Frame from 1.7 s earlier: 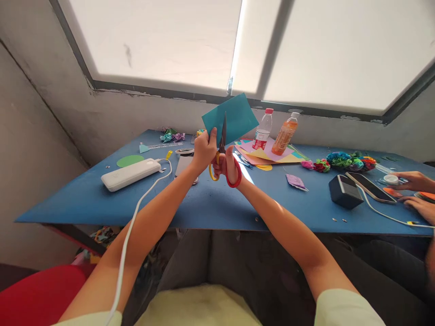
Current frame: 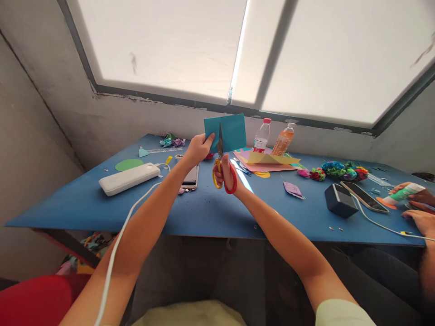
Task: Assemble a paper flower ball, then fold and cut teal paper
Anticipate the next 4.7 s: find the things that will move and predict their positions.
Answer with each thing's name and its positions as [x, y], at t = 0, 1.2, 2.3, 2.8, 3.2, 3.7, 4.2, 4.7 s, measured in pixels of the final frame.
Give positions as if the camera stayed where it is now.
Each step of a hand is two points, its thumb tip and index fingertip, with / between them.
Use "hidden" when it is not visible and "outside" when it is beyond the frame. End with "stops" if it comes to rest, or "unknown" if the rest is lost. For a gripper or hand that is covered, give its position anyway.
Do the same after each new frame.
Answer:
teal paper sheet: [226, 133] [230, 136] [230, 138] [228, 138] [229, 139] [225, 145] [228, 144] [229, 143]
left hand: [217, 133]/[207, 147] [221, 139]/[210, 148] [220, 141]/[211, 149] [220, 140]/[213, 148] [218, 137]/[209, 148] [207, 138]/[207, 146] [207, 136]/[207, 146] [211, 135]/[210, 146]
right hand: [227, 153]/[215, 172] [238, 145]/[209, 167] [236, 146]/[211, 169] [235, 147]/[214, 170] [229, 149]/[214, 169] [224, 155]/[212, 172] stops

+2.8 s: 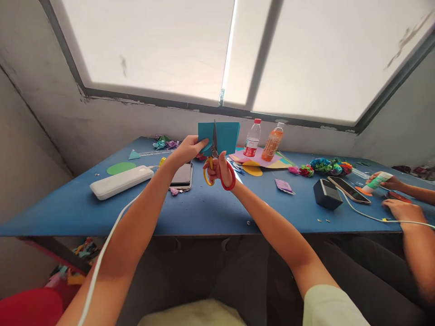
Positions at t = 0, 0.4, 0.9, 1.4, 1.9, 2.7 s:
left hand: [211, 140]/[205, 148] [210, 138]/[201, 148] [200, 139]/[199, 146] [199, 137]/[199, 147] [203, 136]/[202, 146] [205, 135]/[201, 145]
right hand: [226, 146]/[207, 169] [220, 148]/[207, 169] [216, 154]/[205, 172] [216, 154]/[205, 172] stops

